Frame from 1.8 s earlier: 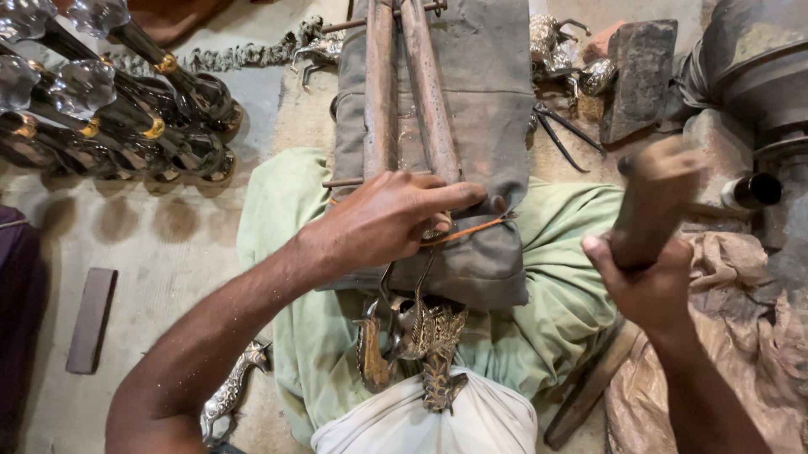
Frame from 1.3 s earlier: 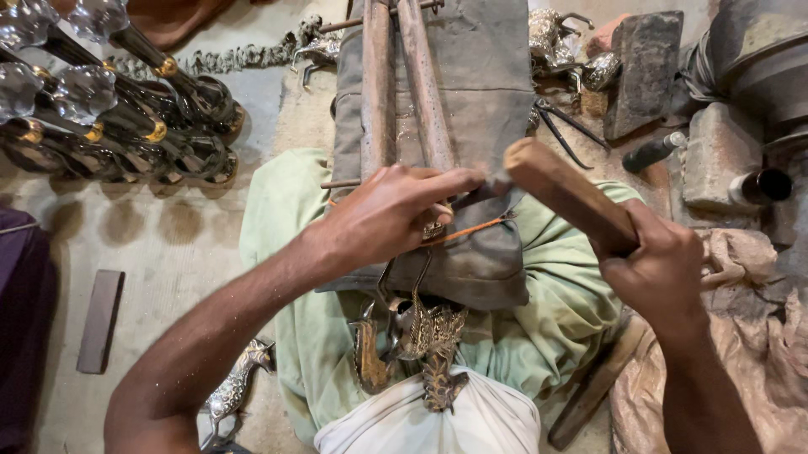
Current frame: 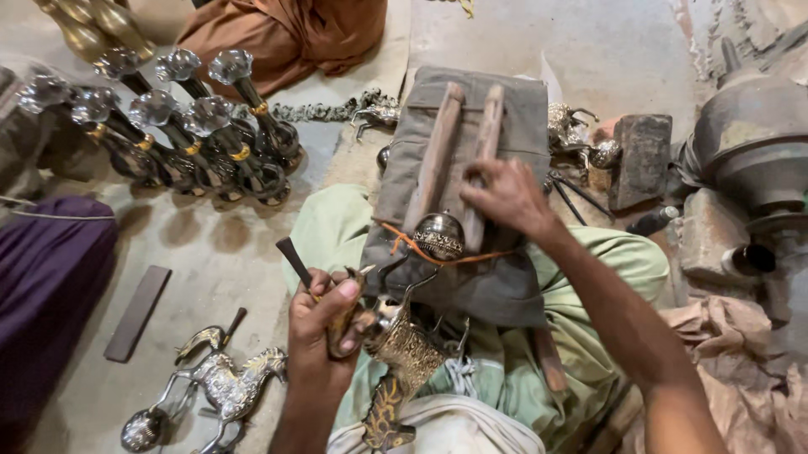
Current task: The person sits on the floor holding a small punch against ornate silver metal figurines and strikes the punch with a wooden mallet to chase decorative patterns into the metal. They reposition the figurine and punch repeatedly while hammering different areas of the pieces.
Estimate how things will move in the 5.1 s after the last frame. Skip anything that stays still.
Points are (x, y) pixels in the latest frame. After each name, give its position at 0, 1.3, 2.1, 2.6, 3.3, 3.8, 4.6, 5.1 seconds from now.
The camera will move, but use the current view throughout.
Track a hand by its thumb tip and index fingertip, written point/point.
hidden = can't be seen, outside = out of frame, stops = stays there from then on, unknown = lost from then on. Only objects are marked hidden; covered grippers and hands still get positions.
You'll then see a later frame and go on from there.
wooden mallet: (547, 356) (547, 356) (554, 354) (600, 247) (468, 187) (486, 213) (527, 196) (544, 215)
small dark metal punch: (298, 265) (299, 258) (265, 276) (399, 227) (416, 254) (422, 246) (431, 257) (474, 236)
silver horse figurine with ball base: (407, 347) (399, 342) (431, 324) stops
two-pronged wooden clamp: (457, 161) (473, 152) stops
left hand: (347, 287)/(320, 290) (329, 262)/(313, 277) (304, 281)/(293, 285) (429, 248)/(416, 223) (428, 269)/(417, 247) (417, 271)/(415, 222) (435, 271)/(426, 233) (424, 259)/(481, 214)
right hand: (458, 188)/(461, 171) (458, 405)/(459, 367) (533, 350)/(541, 332) (568, 288)/(582, 269) (562, 211)/(527, 165) (569, 218)/(541, 175) (591, 222)/(568, 179) (565, 236)/(573, 204)

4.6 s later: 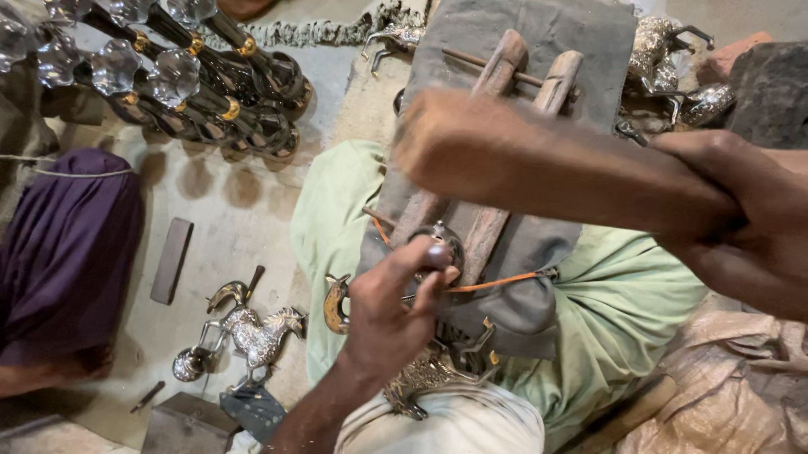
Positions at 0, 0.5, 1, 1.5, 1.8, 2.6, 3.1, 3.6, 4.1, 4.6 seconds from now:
wooden mallet: (574, 174) (593, 196) (595, 202) (608, 157) (562, 177) (600, 165) (744, 186) (605, 131) (516, 167) (523, 180)
small dark metal punch: (438, 256) (493, 234) (486, 237) (446, 244) (422, 243) (481, 236) (514, 255) (448, 257) (432, 256) (403, 272)
left hand: (443, 268)/(433, 231) (432, 252)/(503, 210) (430, 261)/(492, 213) (433, 271)/(442, 227) (438, 266)/(418, 221) (451, 263)/(481, 214) (437, 285)/(513, 234) (431, 280)/(438, 235) (432, 277)/(425, 237) (433, 271)/(414, 242)
right hand: (652, 218)/(635, 159) (615, 223)/(635, 186) (639, 193)/(662, 167) (690, 181)/(654, 131) (677, 150)/(654, 113) (688, 195)/(672, 169) (696, 204)/(702, 190) (676, 162)/(655, 124) (671, 154)/(620, 97) (685, 140)/(610, 85)

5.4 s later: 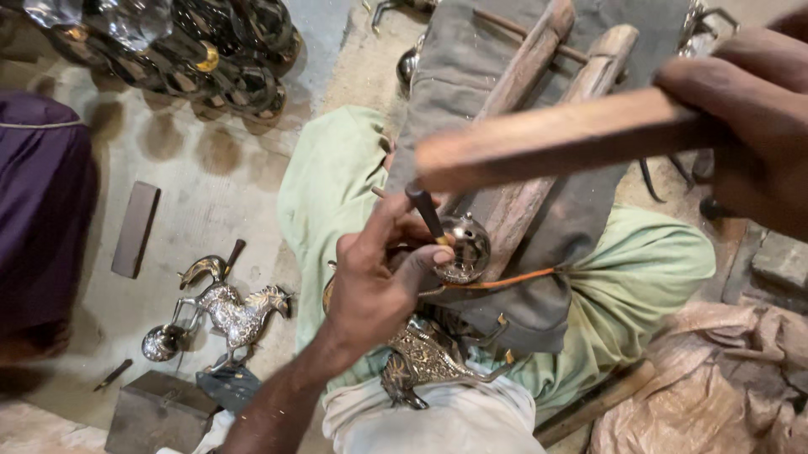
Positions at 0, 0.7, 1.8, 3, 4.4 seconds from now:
wooden mallet: (568, 136) (776, 127) (539, 125) outside (547, 76)
small dark metal punch: (428, 214) (502, 232) (425, 219) (500, 221) (435, 195)
left hand: (443, 252)/(431, 186) (456, 244)/(516, 214) (444, 242)/(423, 200) (471, 245)/(514, 198) (461, 238)/(443, 181)
right hand: (723, 139)/(667, 84) (701, 184)/(712, 166) (710, 93)/(626, 33) (764, 139)/(748, 93) (674, 37)/outside

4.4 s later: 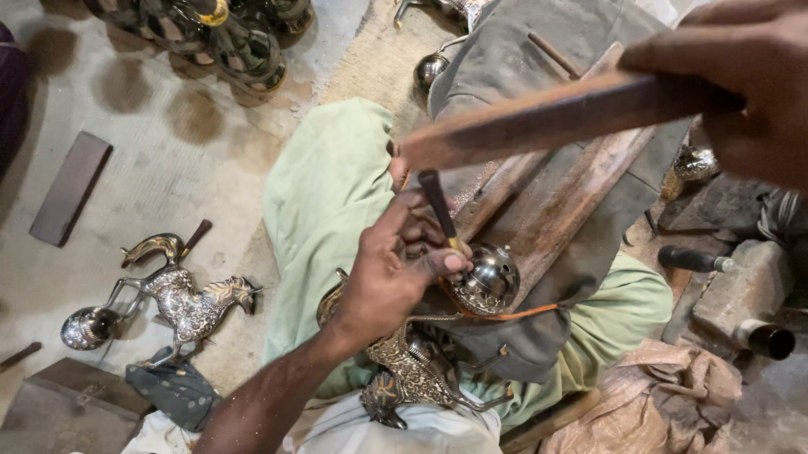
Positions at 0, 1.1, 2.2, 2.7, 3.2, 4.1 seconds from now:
wooden mallet: (568, 116) (777, 76) (644, 14) (682, 23) (711, 121) (554, 143)
small dark metal punch: (441, 211) (504, 231) (478, 200) (496, 211) (522, 219) (429, 213)
left hand: (462, 259)/(449, 198) (483, 261)/(517, 211) (486, 246)/(490, 193) (497, 259)/(513, 195) (505, 259)/(539, 195) (447, 253)/(437, 179)
right hand: (690, 107)/(626, 51) (760, 175)/(721, 117) (717, 108)/(661, 64) (747, 122)/(704, 76) (786, 158)/(764, 110) (672, 165)/(635, 107)

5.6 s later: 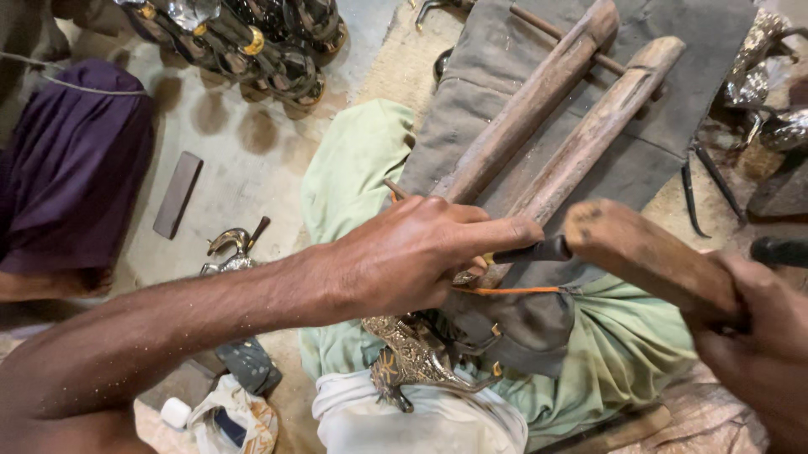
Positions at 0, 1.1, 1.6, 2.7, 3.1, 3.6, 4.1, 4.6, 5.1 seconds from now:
wooden mallet: (656, 262) (686, 283) (720, 299) (727, 262) outside (757, 296) outside outside outside
small dark metal punch: (528, 252) (544, 261) (536, 229) (554, 258) (559, 258) (565, 267) (574, 276) (580, 285) (572, 255)
left hand: (455, 282)/(540, 236) (487, 296)/(563, 241) (503, 266)/(561, 233) (517, 272)/(574, 249) (513, 278)/(581, 239) (531, 283)/(599, 259) (529, 289)/(593, 263) (521, 276)/(609, 269) (527, 272)/(596, 239)
right hand: (675, 292)/(708, 275) (694, 320)/(727, 284) (700, 326)/(752, 269) (756, 283)/outside (764, 284)/(776, 295) (779, 306)/outside (795, 327)/outside outside outside

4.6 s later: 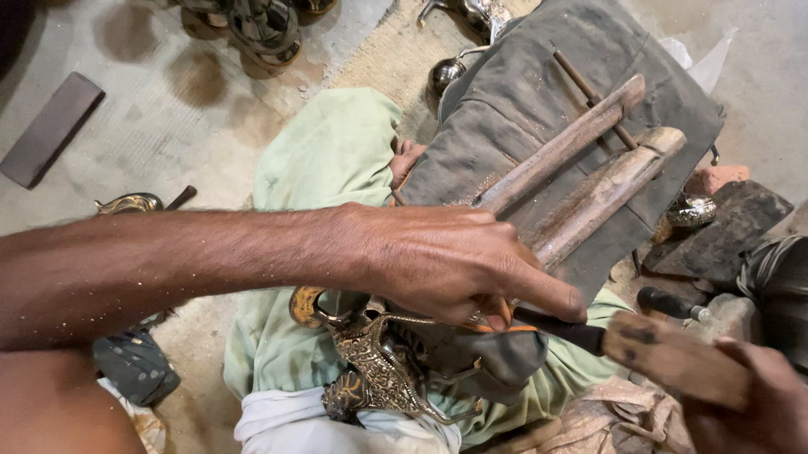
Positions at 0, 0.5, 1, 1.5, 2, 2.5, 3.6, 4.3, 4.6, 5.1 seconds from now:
wooden mallet: (679, 359) (776, 351) (717, 321) (806, 366) (742, 340) (703, 223) (744, 225) outside (693, 194) (716, 199)
small dark metal punch: (558, 328) (561, 302) (566, 306) (568, 315) (568, 318) (525, 242) (532, 249) (515, 229) (516, 230) (503, 235)
left hand: (499, 309)/(588, 318) (511, 309)/(587, 293) (508, 292)/(592, 302) (507, 305)/(593, 311) (508, 304)/(593, 307) (499, 281)/(534, 214) (504, 282)/(556, 226) (493, 276)/(537, 209) (490, 273)/(530, 206) (479, 269)/(532, 215)
right hand: (682, 364)/(714, 365) (704, 335)/(740, 309) (723, 332)/(762, 311) (720, 351)/(797, 319) (730, 348)/(797, 309) (741, 305)/(792, 250) (774, 291)/(795, 228) (779, 253)/(780, 188) (780, 253)/(774, 189) (776, 266)/(764, 206)

